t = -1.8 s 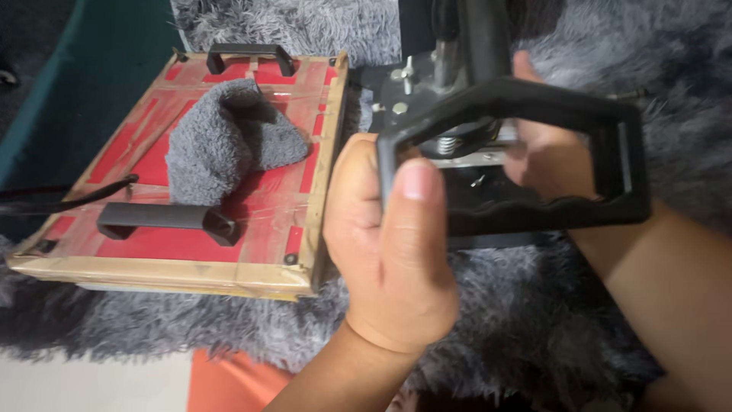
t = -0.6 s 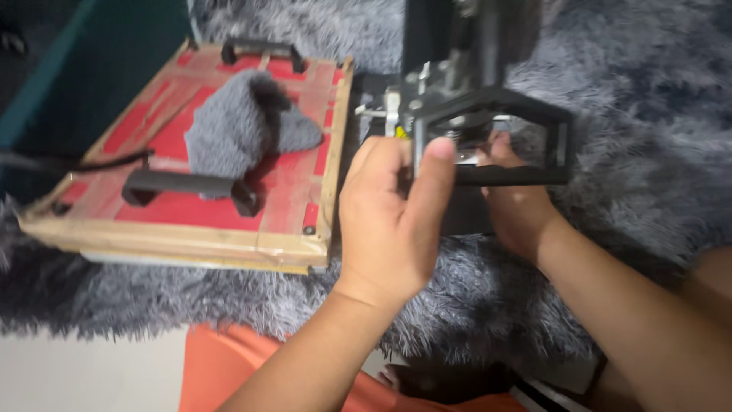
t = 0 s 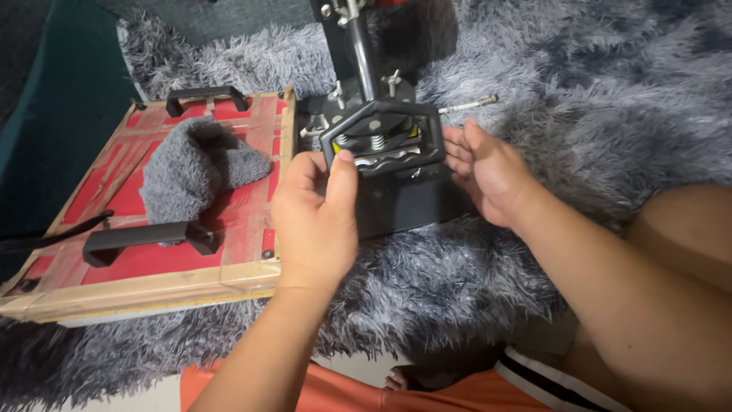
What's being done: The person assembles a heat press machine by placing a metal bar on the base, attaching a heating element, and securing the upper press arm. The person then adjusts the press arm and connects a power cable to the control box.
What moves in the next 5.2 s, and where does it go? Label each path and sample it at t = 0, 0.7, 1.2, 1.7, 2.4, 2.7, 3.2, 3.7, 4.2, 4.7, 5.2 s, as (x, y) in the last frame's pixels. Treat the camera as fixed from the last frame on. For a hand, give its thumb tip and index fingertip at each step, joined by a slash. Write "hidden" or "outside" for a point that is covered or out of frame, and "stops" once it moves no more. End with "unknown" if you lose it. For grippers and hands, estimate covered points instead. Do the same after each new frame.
black press arm with loop handle: (381, 135) (412, 96) (380, 126) (390, 129) (402, 131) (392, 142) stops
white power cable: (463, 106) (463, 106) (463, 106) (463, 106) (453, 96) (450, 93) (324, 52) (334, 73) (331, 30) (249, 103) (236, 122)
left hand: (349, 154)/(346, 176) (331, 116)/(346, 153) (345, 154)/(340, 180) (352, 154)/(345, 175) (356, 154)/(339, 128) (308, 81)/(319, 101) (297, 71)/(307, 80) (276, 71)/(289, 98) (270, 33)/(275, 34) (353, 66)/(347, 71) (348, 78)/(351, 77)
right hand: (470, 124)/(449, 140) (446, 126)/(431, 128) (447, 157)/(430, 154) (433, 159)/(425, 136) (442, 117)/(438, 117) (416, 112)/(412, 108) (367, 74)/(365, 69) (418, 80)/(423, 87) (446, 60)/(435, 64) (404, 52)/(398, 30) (391, 61)/(390, 39)

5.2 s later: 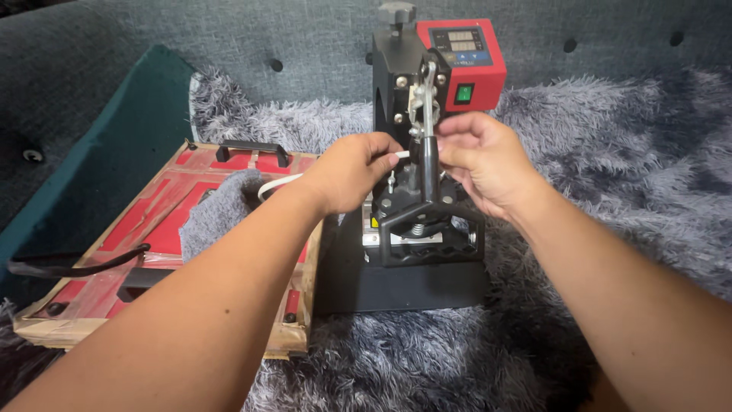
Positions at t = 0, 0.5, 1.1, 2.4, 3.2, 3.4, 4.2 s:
white power cable: (280, 181) (272, 196) (273, 209) (284, 174) (293, 141) (292, 138) (290, 124)
left hand: (396, 160)/(397, 158) (392, 148)/(395, 151) (389, 163)/(388, 161) (383, 123)/(385, 144) (392, 100)/(391, 101) (393, 96)/(392, 98) (406, 87)/(415, 88)
right hand: (438, 151)/(439, 131) (417, 144)/(414, 131) (404, 161)/(401, 150) (408, 118)/(399, 126) (437, 120)/(432, 117) (438, 111)/(433, 108) (471, 67)/(488, 62)

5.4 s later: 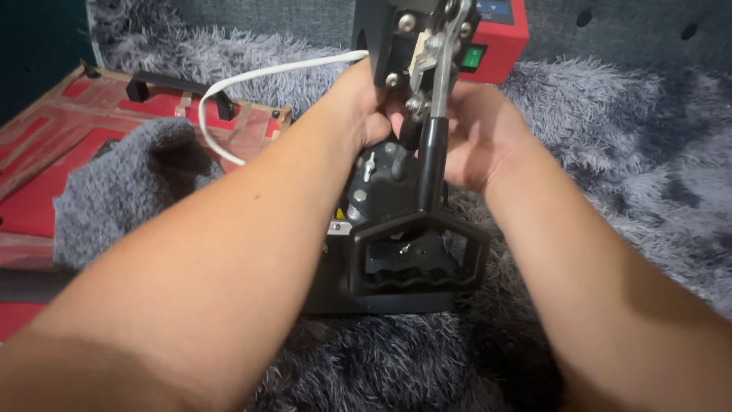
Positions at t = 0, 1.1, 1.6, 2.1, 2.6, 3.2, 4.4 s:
white power cable: (234, 80) (221, 86) (232, 75) (224, 71) (231, 70) (238, 74) (220, 58)
left hand: (408, 54)/(424, 67) (392, 42)/(398, 48) (389, 50)/(406, 56) (395, 51)/(403, 49) (394, 46)/(407, 47) (385, 54)/(399, 55) (400, 46)/(413, 56)
right hand: (431, 79)/(414, 82) (517, 14)/(467, 25) (516, 31)/(499, 33) (512, 34)/(495, 37) (513, 31)/(494, 35) (516, 34)/(494, 33) (481, 87)/(441, 85)

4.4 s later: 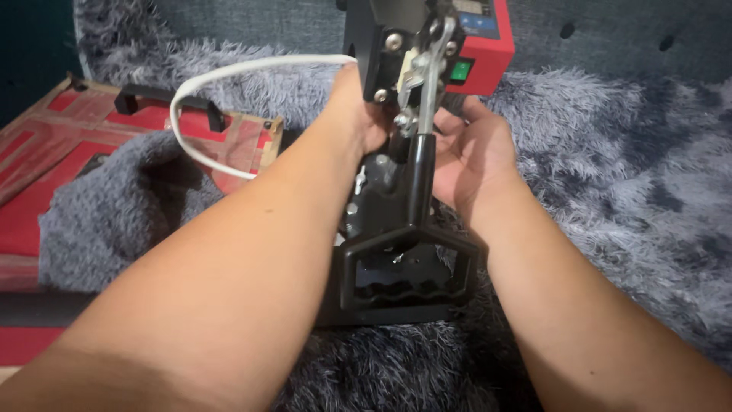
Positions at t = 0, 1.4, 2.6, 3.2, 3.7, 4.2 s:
black press arm with loop handle: (409, 265) (409, 265) (438, 312) (417, 254) (409, 248) (405, 271)
white power cable: (212, 76) (196, 94) stops
left hand: (390, 58)/(403, 67) (361, 120)/(365, 127) (341, 360)/(345, 334) (344, 340)/(356, 334) (337, 345)/(350, 339) (318, 335)/(335, 324)
right hand: (470, 97)/(431, 95) (527, 136)/(459, 135) (405, 397)/(439, 380) (380, 350)/(436, 286) (406, 362)/(434, 296) (388, 395)/(393, 343)

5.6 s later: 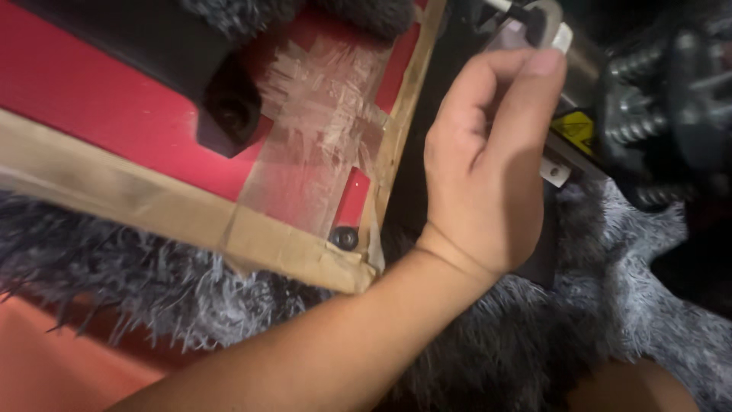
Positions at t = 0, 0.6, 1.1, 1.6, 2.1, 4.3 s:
left hand: (541, 89)/(555, 108) (520, 112)/(539, 107) (614, 43)/outside outside outside (586, 15)/(583, 58)
right hand: (617, 145)/(600, 137) (588, 127)/(540, 159) (609, 61)/(539, 131) outside/(534, 74) (668, 54)/(542, 126) unknown

